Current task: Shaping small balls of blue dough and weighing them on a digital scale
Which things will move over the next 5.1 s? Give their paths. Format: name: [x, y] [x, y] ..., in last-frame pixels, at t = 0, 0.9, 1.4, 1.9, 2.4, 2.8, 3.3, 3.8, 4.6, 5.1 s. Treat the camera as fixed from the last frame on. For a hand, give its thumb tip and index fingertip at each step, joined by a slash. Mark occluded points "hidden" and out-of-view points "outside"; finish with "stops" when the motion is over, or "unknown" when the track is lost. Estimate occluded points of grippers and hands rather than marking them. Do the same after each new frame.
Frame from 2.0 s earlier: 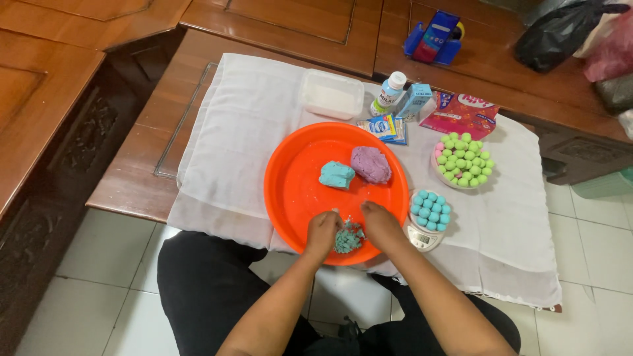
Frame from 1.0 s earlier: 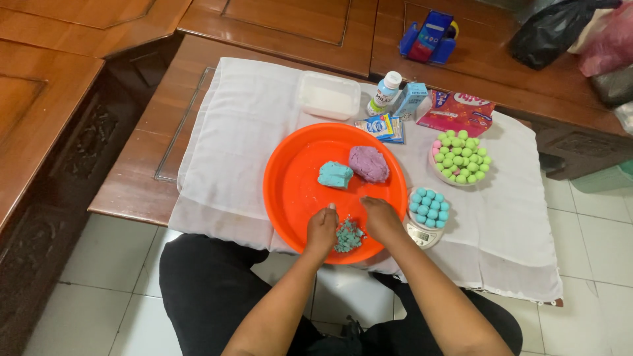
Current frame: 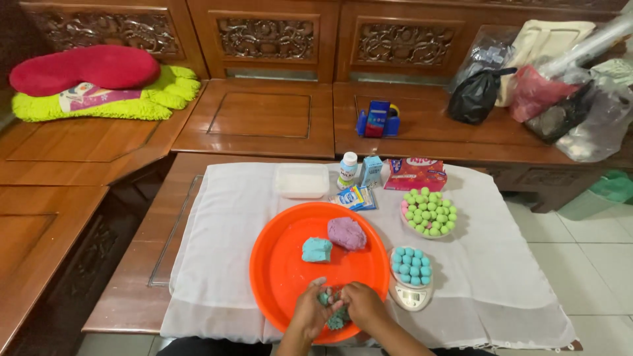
left hand: [322, 286]/[324, 278] [329, 289]/[330, 281] [316, 282]/[328, 296] [323, 293]/[331, 288] [325, 284]/[328, 279] [322, 278]/[334, 298] [328, 280]/[343, 297] [290, 282]/[302, 303] [281, 279]/[295, 299] [281, 280]/[294, 298]
right hand: [352, 303]/[345, 300] [344, 287]/[351, 295] [345, 292]/[345, 288] [352, 297]/[346, 293] [348, 296]/[347, 292] [338, 303]/[336, 291] [339, 302]/[336, 297] [347, 315]/[345, 311] [314, 293]/[308, 289] [317, 326]/[321, 329]

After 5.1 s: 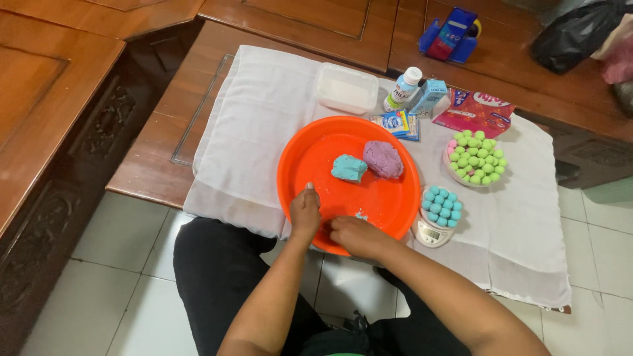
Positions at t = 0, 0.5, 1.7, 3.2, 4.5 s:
left hand: [308, 185]/[318, 206] [310, 186]/[322, 202] [336, 197]/[340, 213] [348, 199]/[362, 217] [350, 202]/[352, 197]
right hand: [337, 237]/[339, 240] [372, 215]/[358, 209] [383, 219]/[382, 215] [361, 226]/[363, 222] [366, 222]/[372, 231]

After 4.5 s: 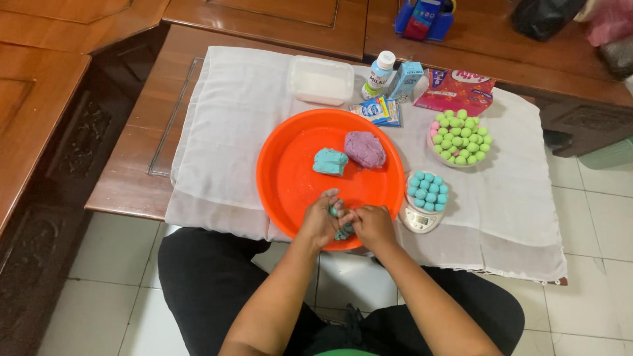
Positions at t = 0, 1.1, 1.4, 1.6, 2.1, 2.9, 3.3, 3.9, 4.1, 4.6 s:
small blue dough ball: [333, 211] [335, 208] [335, 207] [340, 206] [352, 204] [350, 202] [346, 200] stops
left hand: [333, 196]/[335, 191] [328, 188]/[338, 196] [334, 192]/[340, 195] [336, 192]/[341, 210] [347, 200]/[349, 205] [347, 192]/[349, 202] stops
right hand: [352, 215]/[359, 223] [355, 218]/[355, 216] [359, 212]/[358, 211] [350, 217]/[350, 204] [350, 210]/[349, 200] [353, 205]/[352, 193] [346, 200]/[345, 194] [351, 199]/[349, 192] [348, 199]/[346, 191] [343, 201]/[345, 193]

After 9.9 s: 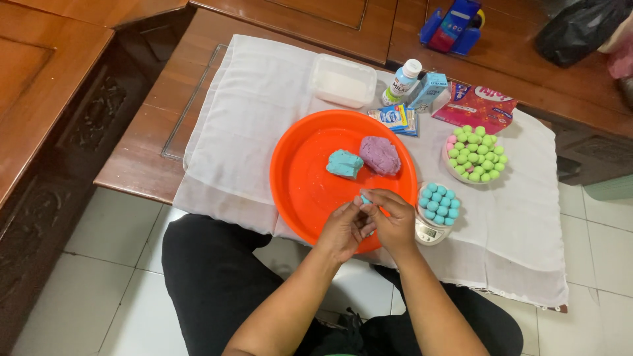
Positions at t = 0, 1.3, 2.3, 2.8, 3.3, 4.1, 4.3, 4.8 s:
small blue dough ball: [366, 199] [365, 204] [448, 187] stops
small blue dough ball: hidden hidden hidden [460, 201] [460, 201] [460, 201] [460, 202] [353, 218]
left hand: [359, 196]/[363, 206] [359, 195]/[362, 205] [341, 191]/[353, 200] [343, 192]/[352, 200] [335, 186]/[345, 193] [333, 188]/[343, 195] [334, 188]/[343, 196] [342, 196]/[363, 205]
right hand: [366, 203]/[367, 192] [364, 204]/[364, 195] [444, 195]/[447, 183] [456, 192]/[455, 183] [465, 216]/[470, 207] [454, 222]/[460, 207] [455, 220]/[459, 208] [381, 216]/[385, 199]

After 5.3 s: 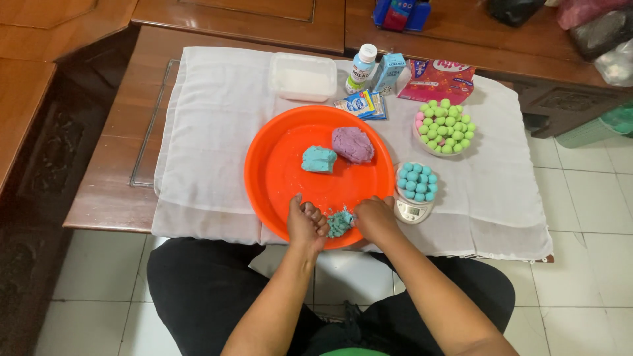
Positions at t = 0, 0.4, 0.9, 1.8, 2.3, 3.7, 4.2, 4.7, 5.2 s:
left hand: [295, 193]/[304, 214] [305, 193]/[325, 197] [304, 185]/[316, 209] [323, 198]/[332, 198] [314, 186]/[326, 191] [315, 185]/[332, 191] [317, 187]/[330, 207] [327, 191]/[340, 206] [310, 191]/[320, 212]
right hand: [358, 223]/[358, 221] [355, 219]/[355, 215] [346, 203]/[344, 195] [342, 208]/[346, 204] [340, 208]/[344, 204] [347, 204]/[350, 201] [332, 212]/[332, 202] [337, 212]/[334, 208] [344, 217]/[343, 216]

